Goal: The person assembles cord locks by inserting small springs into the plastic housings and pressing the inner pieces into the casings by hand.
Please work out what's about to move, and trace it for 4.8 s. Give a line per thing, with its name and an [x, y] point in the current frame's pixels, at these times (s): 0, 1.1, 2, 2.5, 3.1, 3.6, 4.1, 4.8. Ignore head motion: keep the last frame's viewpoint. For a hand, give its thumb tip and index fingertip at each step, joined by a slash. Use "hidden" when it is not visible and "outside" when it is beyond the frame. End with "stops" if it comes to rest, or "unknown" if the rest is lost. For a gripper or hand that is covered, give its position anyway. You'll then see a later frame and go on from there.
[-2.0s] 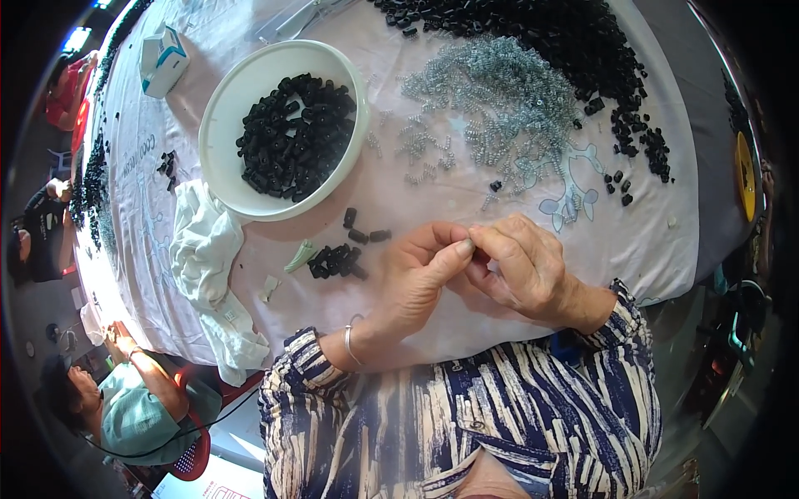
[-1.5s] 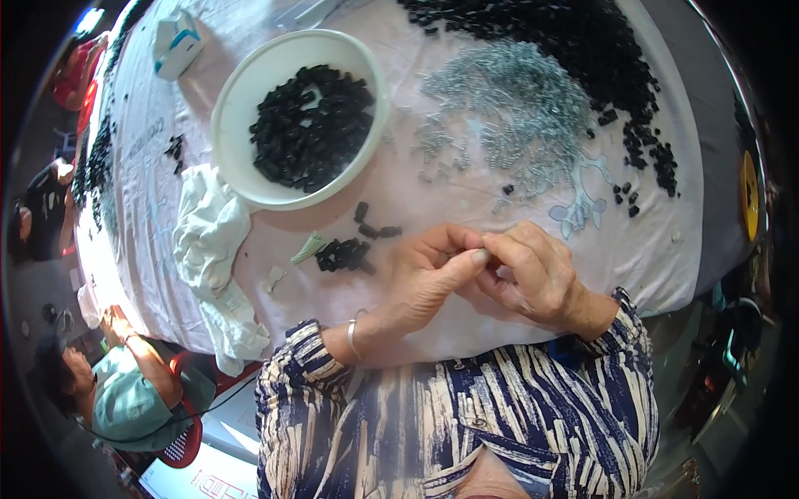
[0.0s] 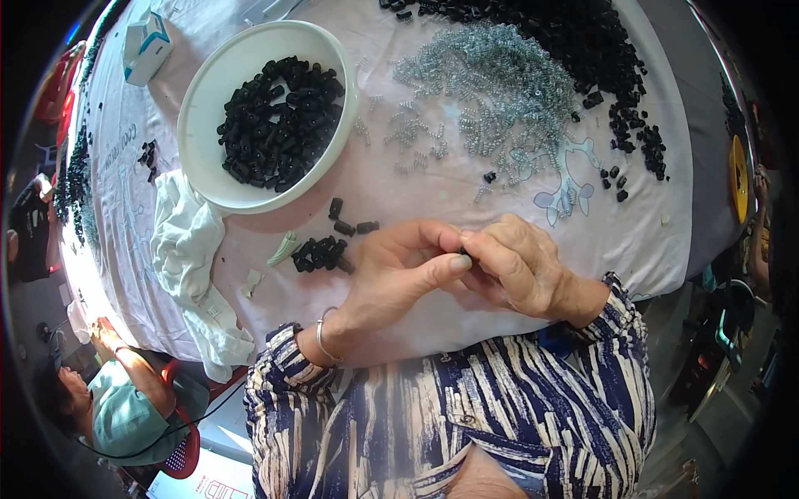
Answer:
black plastic cord lock: [463, 252] [462, 242] [457, 246] [462, 244] [461, 248] [466, 249] [462, 246] [450, 233]
left hand: [460, 264]/[465, 249] [454, 253]/[451, 233] [449, 251]/[430, 251] [455, 250]/[430, 249] [455, 255]/[432, 253] [458, 256]/[452, 236] [456, 255]/[452, 230] [436, 236]/[443, 225]
right hand: [456, 261]/[467, 231] [474, 250]/[470, 230] [467, 255]/[462, 238] [473, 259]/[465, 231] [474, 259]/[468, 241] [477, 259]/[468, 242] [474, 259]/[473, 245] [462, 240]/[465, 230]

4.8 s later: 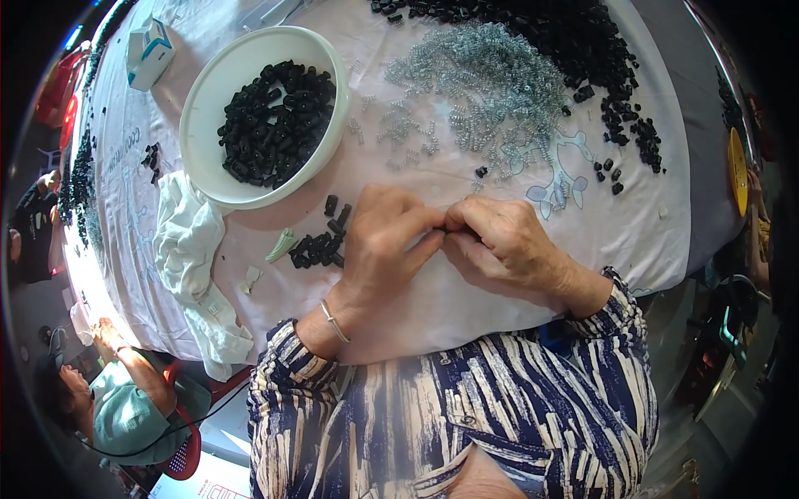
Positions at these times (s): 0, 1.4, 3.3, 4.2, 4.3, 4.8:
black plastic cord lock: [444, 230] [453, 248] [460, 259] [461, 255] [462, 256] [466, 251]
left hand: [431, 233]/[437, 221] [455, 261]/[454, 242] [453, 265]/[458, 258] [450, 252]/[462, 250] stops
right hand: [457, 237]/[458, 226] [463, 267]/[455, 238] [456, 266]/[461, 240] [453, 269]/[452, 228] [454, 270]/[452, 229] [456, 264]/[462, 232]

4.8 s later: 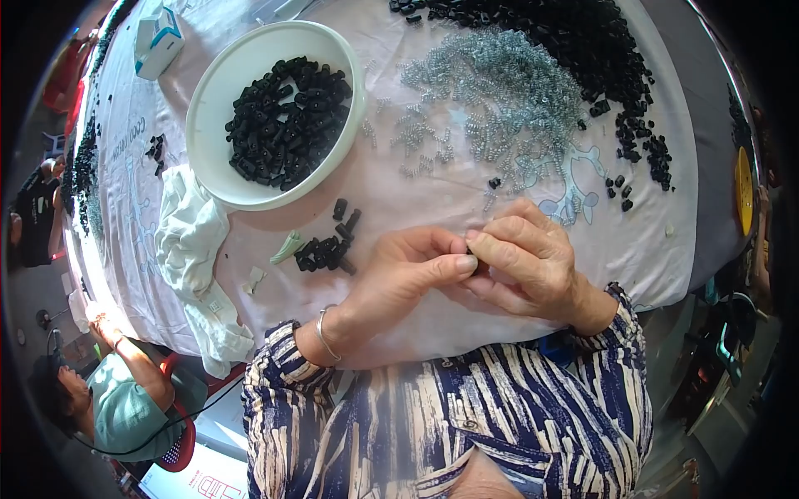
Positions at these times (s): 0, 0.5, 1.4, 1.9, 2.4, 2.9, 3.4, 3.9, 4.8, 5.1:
black plastic cord lock: [476, 261] [472, 264] [465, 262] [467, 255] [465, 260] [464, 267] [467, 267] [467, 265] [450, 257] hidden
left hand: [463, 258]/[469, 259] [462, 261]/[467, 264] [456, 260]/[464, 259] [457, 253]/[467, 253] [458, 261]/[464, 267] [461, 270]/[462, 275] [458, 269]/[462, 274] [458, 269]/[463, 276] [439, 232]/[460, 240] [442, 251]/[454, 259]
right hand: [464, 273]/[473, 243] [465, 281]/[468, 244] [459, 275]/[460, 245] [462, 269]/[465, 235] [457, 276]/[463, 238] [461, 286]/[460, 246] [461, 285]/[462, 247] [460, 281]/[465, 249] [456, 269]/[460, 241] [467, 237]/[471, 216]

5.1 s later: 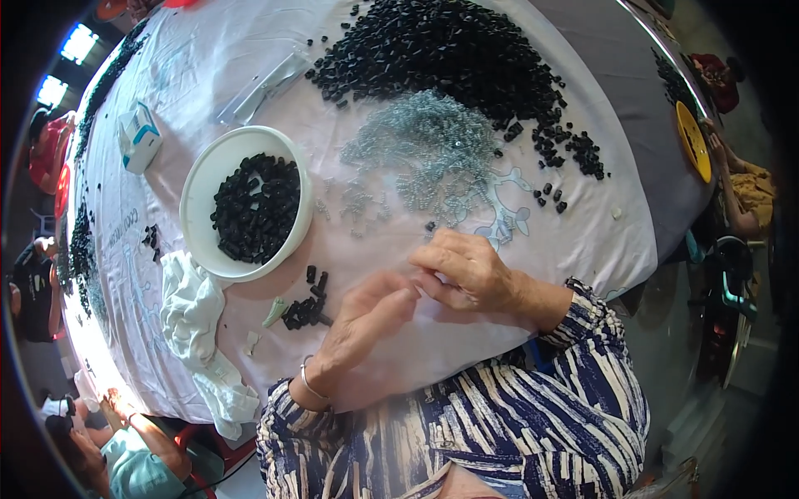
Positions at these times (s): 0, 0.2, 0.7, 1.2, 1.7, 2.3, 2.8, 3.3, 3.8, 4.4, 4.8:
handful of black plastic cord lock parts: hidden hidden hidden hidden hidden [504, 128] [508, 127] [497, 176] [429, 263] stops
left hand: [400, 292]/[414, 298] [382, 291]/[387, 282] [347, 287]/[334, 290] [405, 309]/[400, 308] [427, 324]/[423, 322] [427, 325]/[421, 322] [432, 320]/[425, 317] [431, 317]/[424, 314] [425, 306]/[420, 299] [415, 291]/[419, 278] [413, 294]/[416, 280]
right hand: [419, 276]/[414, 257] [436, 235]/[434, 222] [478, 183]/[463, 165] [544, 153]/[544, 137] [537, 172]/[545, 153] [498, 139]/[484, 119] [501, 131]/[491, 119] [488, 178]/[479, 175] [463, 228]/[449, 218] [447, 234]/[440, 224] [458, 231]/[453, 224]

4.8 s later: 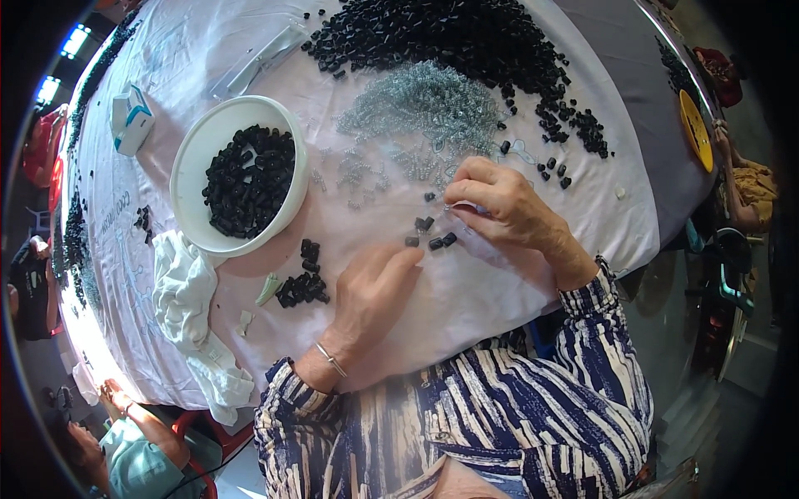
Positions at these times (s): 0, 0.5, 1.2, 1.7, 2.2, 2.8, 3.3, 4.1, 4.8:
small metal spring: [447, 207] [455, 196] [428, 250] [407, 251] [408, 245] [407, 248] [427, 214] [408, 264] [409, 265]
black plastic cord lock housing: [412, 241] [412, 241] [412, 241] [412, 241] [412, 241] [412, 241] [412, 241] [397, 261] [403, 268]
left hand: [413, 271]/[415, 256] [403, 271]/[396, 260] [411, 263]/[408, 247] [405, 263]/[397, 255] [403, 258]/[394, 244] [408, 257]/[398, 248] [387, 243]/[373, 237] [400, 269]/[387, 252] [406, 277]/[386, 242]
right hand: [459, 206]/[454, 198] [466, 203]/[464, 196] [439, 248]/[432, 230] [418, 253]/[403, 226] [422, 244]/[409, 223] [418, 251]/[410, 238] [436, 220]/[433, 209] [420, 263]/[412, 252] [424, 264]/[414, 254]

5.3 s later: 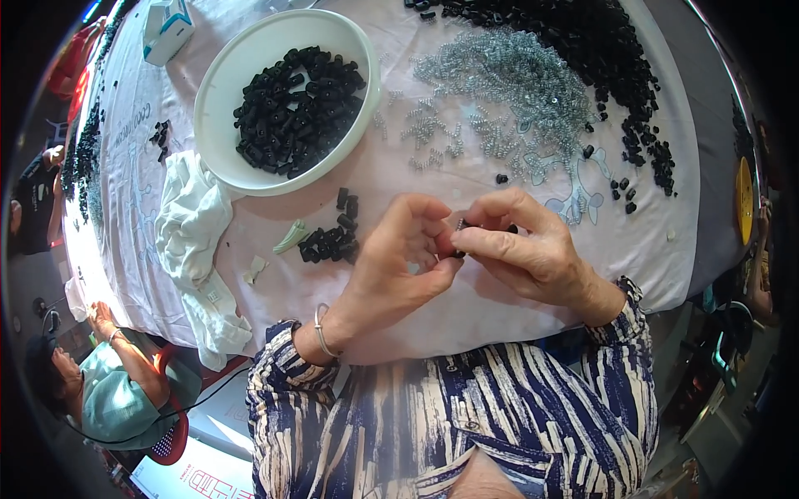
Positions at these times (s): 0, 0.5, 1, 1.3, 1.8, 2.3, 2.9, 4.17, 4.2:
black plastic cord lock housing: [457, 253] [437, 231] [441, 231] [451, 237] [450, 241] [451, 243] [452, 240] hidden hidden
left hand: [455, 261]/[445, 214] [433, 240]/[429, 221] [441, 240]/[430, 211] [451, 248]/[441, 211] [450, 253]/[443, 212] stops
right hand: [479, 262]/[467, 240] [477, 240]/[468, 219] [474, 233]/[473, 220] [471, 250]/[463, 234] [475, 257]/[462, 227] [479, 257]/[462, 225] [468, 252]/[460, 232] [475, 261]/[465, 236] [475, 262]/[463, 237]

